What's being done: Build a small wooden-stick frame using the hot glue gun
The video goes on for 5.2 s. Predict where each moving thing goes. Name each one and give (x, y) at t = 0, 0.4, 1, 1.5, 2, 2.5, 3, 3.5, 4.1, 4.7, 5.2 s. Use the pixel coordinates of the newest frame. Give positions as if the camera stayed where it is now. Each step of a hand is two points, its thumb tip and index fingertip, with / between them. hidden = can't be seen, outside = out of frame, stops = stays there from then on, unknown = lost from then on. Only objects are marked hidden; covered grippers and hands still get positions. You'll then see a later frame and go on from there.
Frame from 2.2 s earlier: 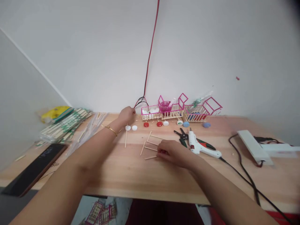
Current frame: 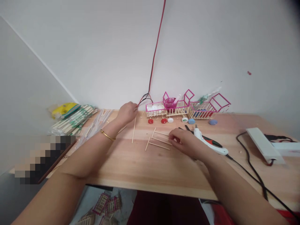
wooden stick: (159, 146) (159, 146) (159, 146) (160, 143) (160, 151) (159, 151) (160, 151) (159, 153) (159, 153) (159, 153) (162, 151)
lime green bottle cap: hidden hidden hidden hidden (128, 148) (128, 148) (129, 146) (159, 105) (161, 107) stops
dark green bottle cap: hidden hidden (113, 120) (113, 120) (113, 120) (132, 112) (145, 107) (153, 103) (156, 108) stops
orange bottle cap: hidden hidden (105, 138) (105, 138) (105, 138) (105, 138) (105, 138) (104, 136) (103, 134) (148, 100) (158, 105)
left hand: (137, 110)/(138, 109) (151, 116)/(152, 117) (149, 144)/(146, 146) (150, 147)/(147, 148) (138, 128)/(139, 128) (120, 117)/(117, 118) (127, 148)/(130, 150) (157, 106)/(156, 102) (108, 136)/(104, 134) (153, 101)/(150, 102) (151, 109)/(149, 109)
right hand: (172, 141)/(172, 142) (173, 141)/(171, 141) (167, 148)/(168, 149) (170, 146)/(171, 147) (166, 151)/(166, 153) (165, 152)/(164, 154) (165, 152)/(165, 155) (165, 153)/(164, 156) (165, 153)/(164, 156) (165, 154)/(164, 156) (168, 152)/(167, 154)

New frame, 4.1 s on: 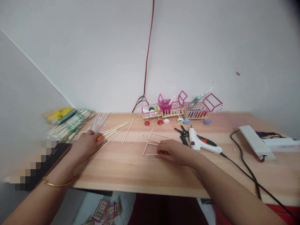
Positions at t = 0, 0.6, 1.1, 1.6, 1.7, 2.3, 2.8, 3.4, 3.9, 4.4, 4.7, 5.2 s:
wooden stick: (155, 154) (155, 154) (158, 153) (161, 156) (162, 157) (162, 157) (158, 157) (152, 158) (152, 157) (152, 158) (155, 159) (155, 159)
orange bottle cap: (99, 138) (143, 103) (153, 107) stops
left hand: (104, 140)/(101, 138) (148, 104)/(145, 105) (146, 111)/(145, 111) (144, 144)/(143, 145) (144, 144)/(143, 146) (143, 150)/(146, 146) (146, 156)/(147, 155) stops
right hand: (160, 155)/(160, 157) (160, 155)/(160, 157) (163, 153)/(163, 156) (164, 155)/(166, 157) (164, 149)/(166, 152) (169, 141)/(167, 143) (161, 157)/(162, 159) (156, 158)/(155, 161) (156, 157)/(154, 160) (155, 156)/(153, 159) (163, 142)/(162, 145) (162, 147)/(161, 149)

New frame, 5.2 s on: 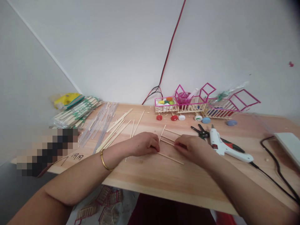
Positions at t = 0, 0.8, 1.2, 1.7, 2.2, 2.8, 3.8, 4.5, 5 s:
left hand: (158, 151)/(160, 154) (158, 152)/(159, 153) (157, 144)/(162, 144) (156, 150)/(158, 149) (158, 153)/(158, 154) stops
right hand: (178, 145)/(176, 148) (180, 141)/(178, 143) (182, 142)/(181, 144) (184, 142)/(182, 143) (174, 158)/(176, 162) (172, 158)/(174, 161) (175, 146)/(173, 148) (175, 147)/(174, 149) (186, 136)/(184, 138)

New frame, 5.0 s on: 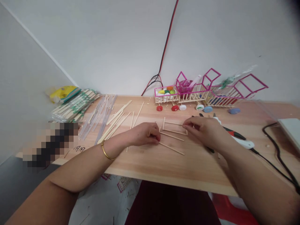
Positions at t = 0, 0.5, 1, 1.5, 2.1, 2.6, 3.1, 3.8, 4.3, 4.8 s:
short wooden stick: (160, 131) (158, 136) (158, 137) (159, 135) (160, 135) (159, 135) (160, 134) (159, 134) stops
left hand: (159, 143)/(159, 142) (156, 136)/(157, 137) (158, 137)/(158, 137) (157, 140)/(158, 139) (158, 142)/(157, 141) (158, 143)/(157, 141) (158, 141)/(155, 140) (158, 143)/(150, 139) (158, 144)/(148, 138) (155, 132)/(152, 132)
right hand: (186, 126)/(184, 127) (182, 138)/(181, 139) (180, 139)/(180, 140) (177, 146)/(178, 148) (175, 148)/(175, 151) (177, 142)/(177, 144) (184, 133)/(184, 136) (181, 129)/(185, 134) (199, 114)/(197, 120) (225, 142)/(221, 138)

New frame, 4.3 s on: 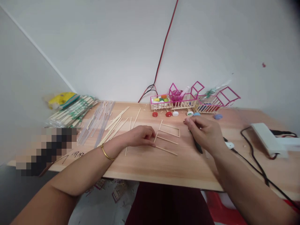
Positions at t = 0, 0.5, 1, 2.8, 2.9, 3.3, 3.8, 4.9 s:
white hot glue gun: (229, 144) (229, 144) (229, 144) (208, 143) (195, 150) (175, 152) (173, 150) (172, 150)
wooden stick: (166, 151) (166, 151) (165, 151) (172, 155) stops
left hand: (155, 147)/(146, 141) (151, 136)/(149, 136) (151, 141)/(153, 141) (156, 136)/(155, 136) (157, 138)/(154, 137) stops
right hand: (188, 120)/(187, 125) (210, 143)/(207, 140) (174, 153)/(173, 157) (203, 147)/(202, 141) (189, 153)/(189, 148) (175, 159)/(175, 153) (172, 156)/(176, 154) (171, 152)/(177, 154)

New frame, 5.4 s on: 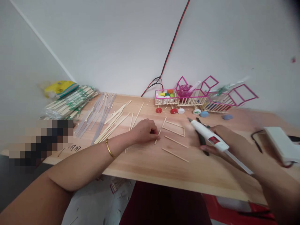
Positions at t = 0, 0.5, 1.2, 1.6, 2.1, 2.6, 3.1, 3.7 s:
white hot glue gun: (206, 149) (229, 147) stops
wooden stick: (176, 156) (176, 156) (168, 148) (168, 149) (167, 149) (167, 149) (166, 150) (168, 151)

